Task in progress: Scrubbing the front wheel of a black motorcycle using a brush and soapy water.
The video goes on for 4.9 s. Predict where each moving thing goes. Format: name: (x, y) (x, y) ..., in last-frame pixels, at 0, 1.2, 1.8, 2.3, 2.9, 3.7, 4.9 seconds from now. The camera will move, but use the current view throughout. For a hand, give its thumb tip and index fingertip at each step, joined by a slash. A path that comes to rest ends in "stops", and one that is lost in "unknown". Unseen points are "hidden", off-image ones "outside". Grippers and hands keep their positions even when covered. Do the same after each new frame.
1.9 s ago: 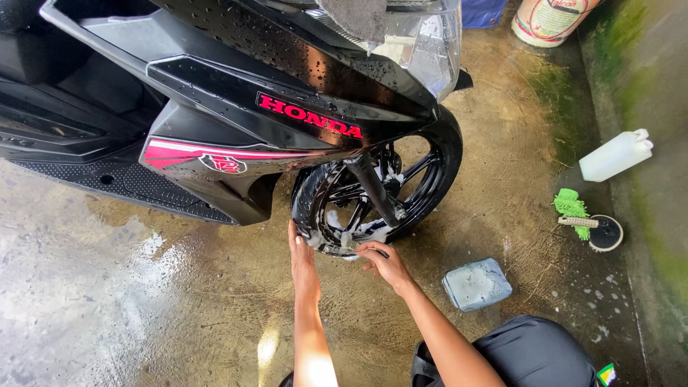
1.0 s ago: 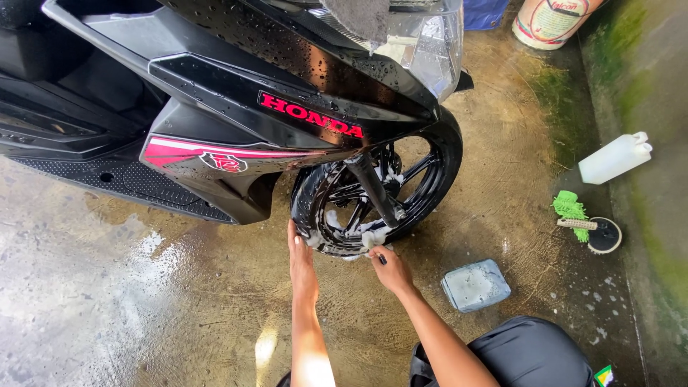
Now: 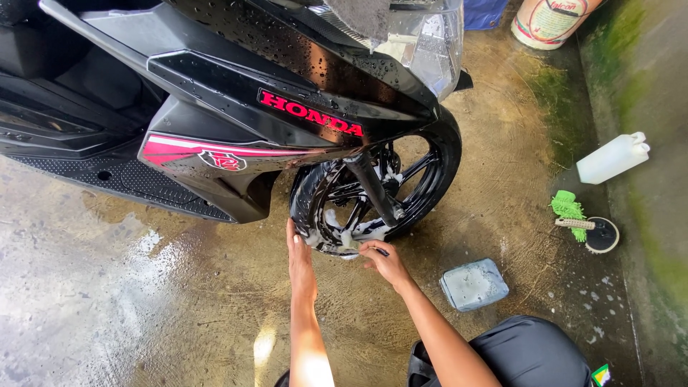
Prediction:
right hand: (359, 252)/(356, 249) (371, 260)/(365, 250) (372, 259)/(366, 251) (374, 256)/(368, 250) (366, 261)/(362, 258) (373, 254)/(369, 250) (372, 259)/(365, 251)

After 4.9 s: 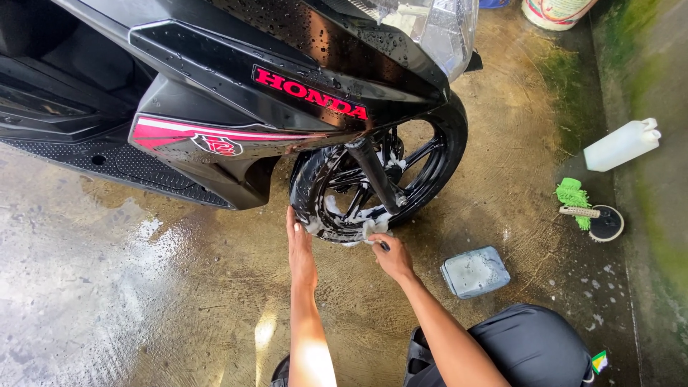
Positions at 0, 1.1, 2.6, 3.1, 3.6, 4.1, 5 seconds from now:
small black-handled brush: (376, 238) (369, 236) (372, 233) (364, 232) (361, 232) (366, 230) (374, 232)
right hand: (372, 247)/(366, 240) (368, 246)/(360, 237) (369, 239)/(364, 231) (360, 235)/(356, 228) (360, 235)/(353, 229) (364, 232)/(357, 225) (373, 239)/(368, 231)

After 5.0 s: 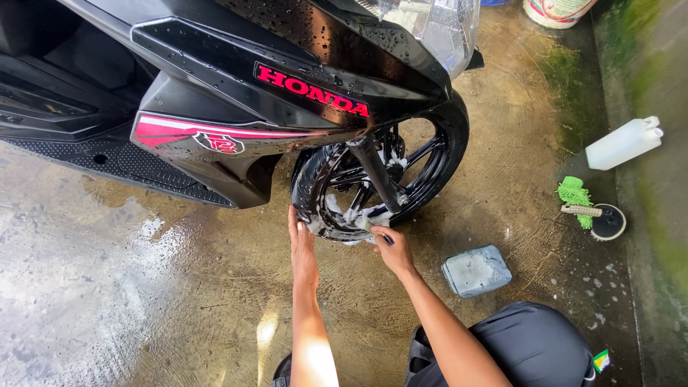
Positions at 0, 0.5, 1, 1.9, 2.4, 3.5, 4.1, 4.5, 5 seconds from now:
right hand: (374, 239)/(370, 230) (369, 238)/(362, 230) (368, 237)/(364, 230) (362, 234)/(355, 225) (363, 237)/(356, 230) (370, 232)/(364, 225) (369, 238)/(360, 229) (371, 236)/(365, 229) (373, 236)/(367, 230)

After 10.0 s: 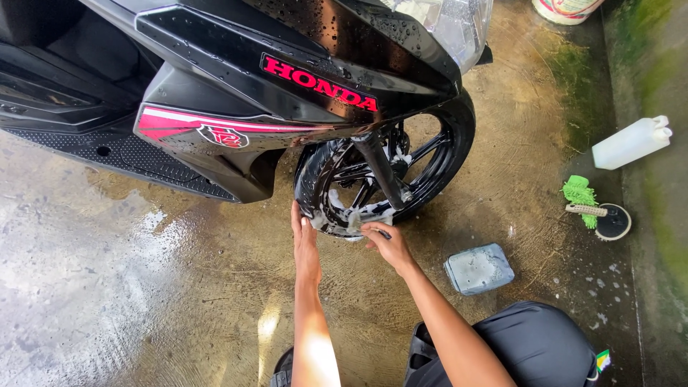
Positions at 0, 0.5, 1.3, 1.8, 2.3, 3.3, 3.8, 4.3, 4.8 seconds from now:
right hand: (363, 232)/(360, 228) (364, 228)/(359, 225) (360, 227)/(355, 222) (361, 226)/(355, 220) (362, 227)/(356, 222) (359, 224)/(354, 218) (356, 224)/(351, 217) (360, 224)/(355, 219) (361, 226)/(355, 221)

